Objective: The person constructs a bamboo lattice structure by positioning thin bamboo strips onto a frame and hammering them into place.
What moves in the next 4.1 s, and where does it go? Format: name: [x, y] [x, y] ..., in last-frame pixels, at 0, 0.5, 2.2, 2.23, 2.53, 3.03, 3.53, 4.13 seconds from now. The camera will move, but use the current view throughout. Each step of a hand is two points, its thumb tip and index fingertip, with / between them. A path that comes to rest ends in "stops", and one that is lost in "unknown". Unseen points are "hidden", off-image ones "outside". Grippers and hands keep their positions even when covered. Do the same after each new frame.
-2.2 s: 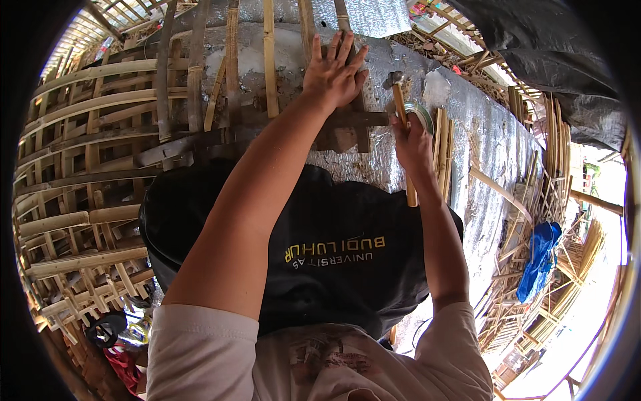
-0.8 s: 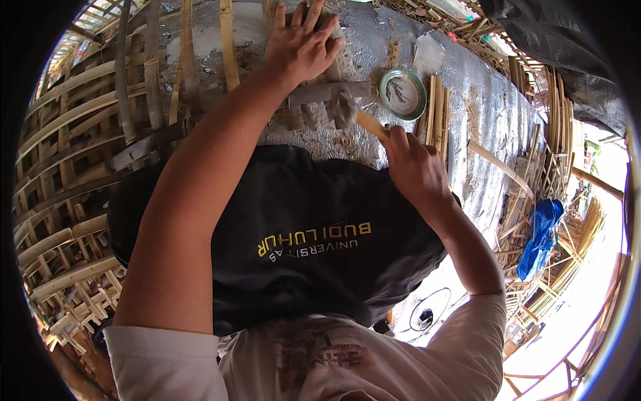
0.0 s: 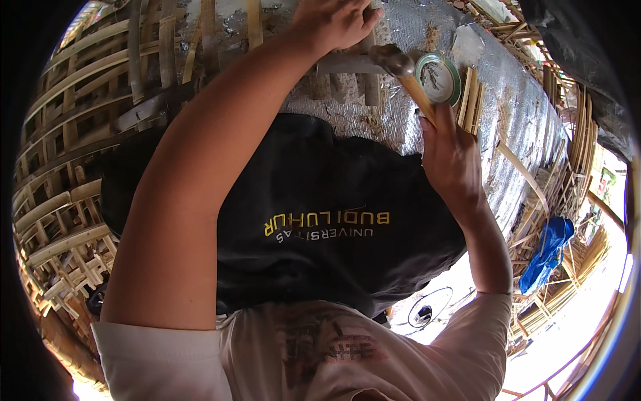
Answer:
wooden-handled hammer: [421, 98] [424, 99] [452, 112] [430, 100] [426, 101] [431, 97] [454, 103] [437, 106]
right hand: [423, 121]/[435, 117] [425, 119]/[436, 113] [431, 120]/[439, 105] [427, 118]/[434, 103] [425, 117]/[432, 105] [431, 113]/[436, 100] [446, 114]/[451, 101] [433, 116]/[439, 108]

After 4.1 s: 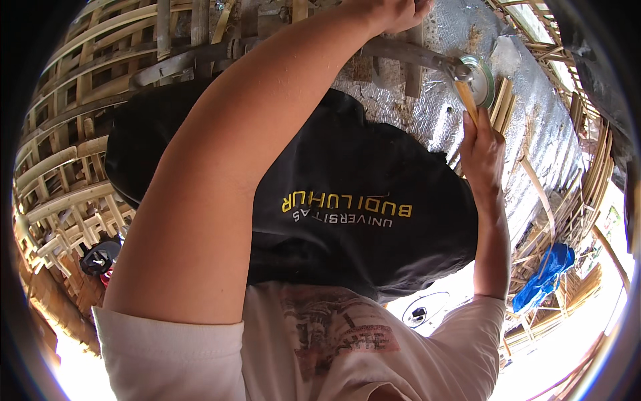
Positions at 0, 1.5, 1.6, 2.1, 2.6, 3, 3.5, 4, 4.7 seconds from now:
wooden-handled hammer: [471, 107] [499, 96] [492, 96] [501, 101] [492, 124] [485, 132] [499, 160] [469, 147] [443, 160]
small bamboo slat frame: [299, 12] [299, 12] [299, 12] [299, 12] [299, 12] [299, 12] [299, 12] outside outside
right hand: [466, 116]/[472, 110] [496, 98]/[483, 114] [490, 95]/[482, 105] [500, 109]/[501, 108] [489, 140]/[492, 139] [483, 134]/[487, 132] [485, 152]/[493, 143] [456, 138]/[465, 139] [409, 148]/[428, 136]

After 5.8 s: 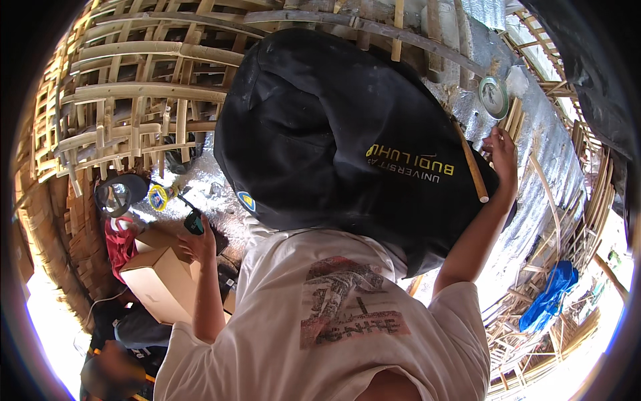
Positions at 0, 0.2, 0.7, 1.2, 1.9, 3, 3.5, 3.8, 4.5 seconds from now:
black smartphone: [194, 223] [195, 221] [196, 219] [215, 207] [222, 215] stops
left hand: [203, 217]/[176, 235] [204, 216]/[178, 236] [207, 216]/[193, 228] [211, 194]/[187, 198] [355, 15]/outside [396, 1]/outside [409, 16]/[395, 5] [405, 18]/outside [401, 19]/outside
right hand: [494, 128]/[491, 131] [491, 132]/[490, 134] [488, 131]/[486, 134] [486, 130]/[484, 134] [479, 126]/[483, 126] [470, 124]/[473, 121] [467, 123]/[471, 120] stops

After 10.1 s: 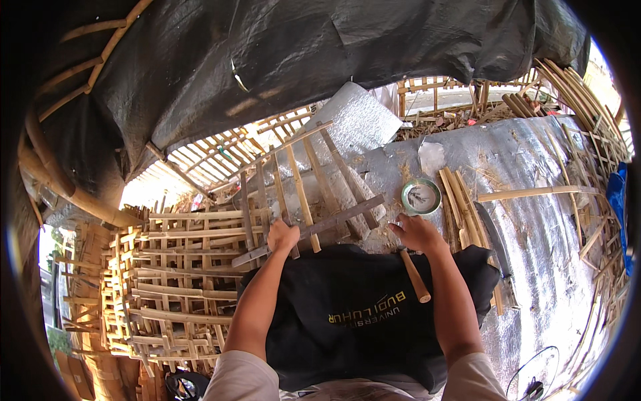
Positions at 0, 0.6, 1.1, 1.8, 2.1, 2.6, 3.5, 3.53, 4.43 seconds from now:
small bamboo slat frame: [298, 187] [254, 119] [230, 145] [273, 149] [287, 144] [293, 152] [310, 181] [312, 180] [323, 205]
left hand: [292, 228]/[282, 225] [233, 157]/[232, 161] [187, 202]/[198, 206] [231, 174]/[229, 183] [253, 161]/[246, 171] [273, 160]/[270, 168] [299, 183]/[291, 196] [300, 185]/[291, 196] [302, 223]/[295, 225]
right hand: [391, 225]/[401, 224] [389, 226]/[399, 223] [386, 225]/[396, 222] [383, 227]/[392, 224] [382, 233]/[392, 228] [382, 232]/[392, 227] [385, 231]/[395, 226] [385, 231]/[395, 226] [398, 210]/[415, 169]

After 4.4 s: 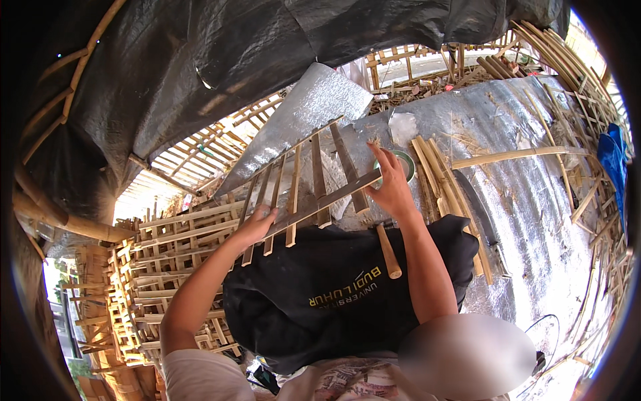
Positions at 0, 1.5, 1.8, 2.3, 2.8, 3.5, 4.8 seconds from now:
small bamboo slat frame: [297, 188] [283, 202] [283, 201] [282, 199] [277, 197] [289, 188] [294, 187]
left hand: [276, 209]/[272, 212] [231, 306]/[228, 309] [231, 311]/[234, 313] [224, 321]/[230, 322] [215, 311]/[210, 306] [271, 197]/[261, 194] [285, 198]/[279, 207]
right hand: [367, 185]/[377, 142] [367, 199]/[362, 197] [372, 185]/[364, 185] [365, 182]/[363, 182] [351, 197]/[349, 197] [349, 211]/[347, 210] [349, 211]/[349, 208]

